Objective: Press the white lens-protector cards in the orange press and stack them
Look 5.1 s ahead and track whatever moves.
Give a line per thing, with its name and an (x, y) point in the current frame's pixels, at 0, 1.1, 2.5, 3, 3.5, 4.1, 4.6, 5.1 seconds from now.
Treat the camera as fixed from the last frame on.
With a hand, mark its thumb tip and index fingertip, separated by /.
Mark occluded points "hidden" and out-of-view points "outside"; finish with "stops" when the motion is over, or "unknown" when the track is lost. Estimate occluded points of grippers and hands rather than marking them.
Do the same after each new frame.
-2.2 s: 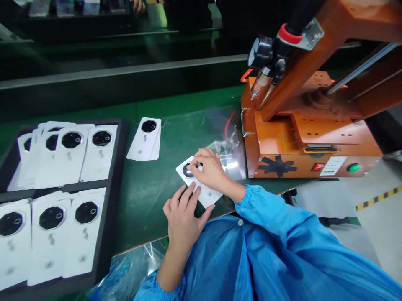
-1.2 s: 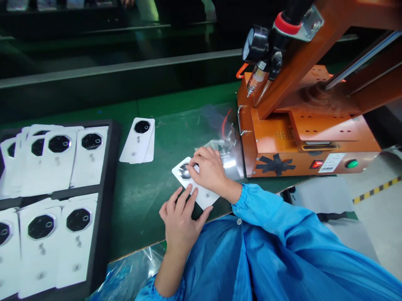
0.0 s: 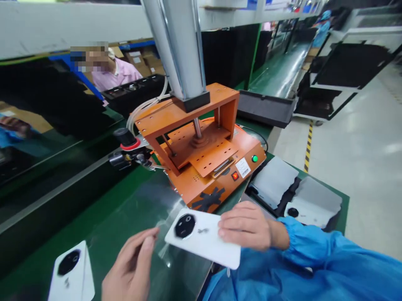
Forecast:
white card with black lens ring: (203, 237) (249, 184) (210, 157) (211, 160) (209, 160) (211, 164) (211, 164) hidden
white card with black lens ring: hidden hidden (226, 222) (237, 237) (233, 223) (224, 213) (299, 210) (296, 211)
right hand: (232, 241)/(220, 242) (279, 195)/(269, 191) (227, 158)/(219, 157) (216, 167)/(214, 162) (221, 175)/(219, 160) (259, 180)/(254, 169) (296, 215)/(295, 212) (295, 207)/(297, 206)

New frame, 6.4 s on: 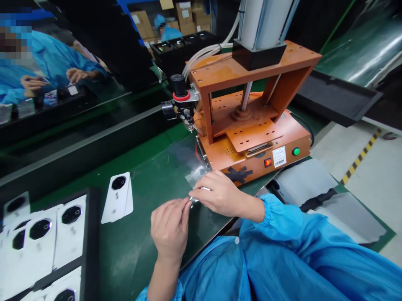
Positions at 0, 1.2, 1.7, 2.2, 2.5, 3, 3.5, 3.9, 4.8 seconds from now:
white card with black lens ring: (116, 197) (116, 197) (116, 197) (150, 216) (172, 228) (187, 223) stops
left hand: (188, 204)/(189, 199) outside (153, 261)/(155, 261) unknown
right hand: (195, 196)/(192, 195) (179, 213)/(184, 212) (182, 210)/(184, 213) (184, 217)/(185, 217) (185, 199)/(186, 202) (179, 194)/(180, 197) (175, 206)/(178, 209) (177, 202)/(180, 205) (178, 206)/(177, 202)

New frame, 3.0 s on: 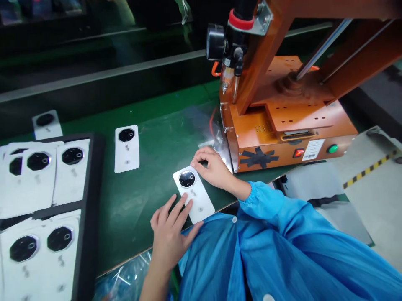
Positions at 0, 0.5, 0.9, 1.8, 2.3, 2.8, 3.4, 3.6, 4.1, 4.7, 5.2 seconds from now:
white card with black lens ring: hidden hidden hidden hidden hidden hidden hidden hidden (327, 130) (370, 157) (319, 224)
white card with black lens ring: (193, 194) (194, 192) (193, 192) (194, 192) (203, 194) (335, 190) (347, 183) (356, 181) (342, 170) (327, 127) (285, 121)
left hand: (198, 220)/(193, 203) (203, 215)/(195, 199) (203, 215)/(195, 199) (202, 215)/(195, 199) (197, 217)/(202, 203) (275, 137)/(260, 142) (276, 139)/(256, 141) (279, 140)/(259, 137) (286, 129)/(271, 126) (289, 161)/(271, 149) (252, 207)/(245, 207)
right hand: (192, 164)/(193, 167) (185, 174)/(188, 178) (188, 171)/(190, 175) (191, 175)/(189, 171) (224, 209)/(212, 201) (360, 221)/(367, 219) (375, 215)/(367, 208) (383, 216)/(385, 210) (364, 201)/(363, 195) (345, 143)/(337, 134) (305, 127)/(291, 124)

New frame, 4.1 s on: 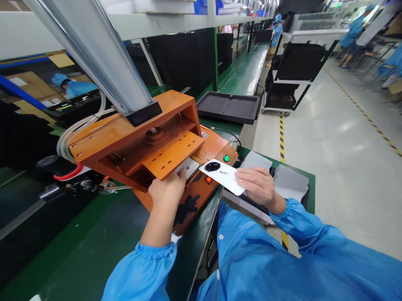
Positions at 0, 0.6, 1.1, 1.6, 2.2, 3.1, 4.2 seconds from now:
white card with black lens ring: (188, 168) (182, 195) (195, 258) (202, 228) (208, 216) (278, 201) (249, 210)
white card with black lens ring: (224, 175) (198, 158) (182, 165) (181, 167) (182, 167) hidden hidden
left hand: (183, 171)/(175, 175) (184, 204)/(179, 197) (191, 264)/(197, 262) (192, 249)/(195, 245) (191, 242)/(193, 234) (232, 271)/(235, 257) (153, 292)/(144, 272)
right hand: (244, 185)/(238, 185) (208, 162)/(199, 162) (189, 165)/(184, 167) (194, 171)/(185, 170) (235, 176)/(228, 165) (280, 200)/(281, 199) (168, 290)/(157, 259)

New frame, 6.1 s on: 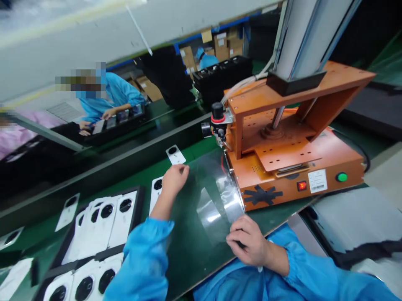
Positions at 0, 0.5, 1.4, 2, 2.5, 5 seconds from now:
white card with black lens ring: (176, 156) (175, 154) (199, 228) (198, 226) (199, 225) (320, 200)
left hand: (189, 170)/(187, 171) (180, 148)/(174, 146) (210, 255)/(199, 236) (213, 250)/(203, 234) (212, 249)/(202, 234) (260, 172)/(252, 169)
right hand: (232, 239)/(228, 240) (234, 237)/(229, 239) (198, 202)/(199, 205) (192, 208)/(193, 211) (192, 207)/(194, 211) (397, 253)/(383, 235)

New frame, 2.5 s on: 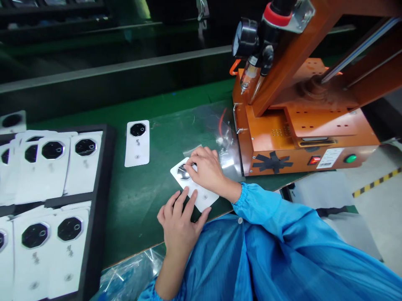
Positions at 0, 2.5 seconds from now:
white card with black lens ring: (194, 184) (320, 177)
left hand: (205, 206)/(196, 193) (283, 139)/(268, 135)
right hand: (187, 165)/(189, 169) outside

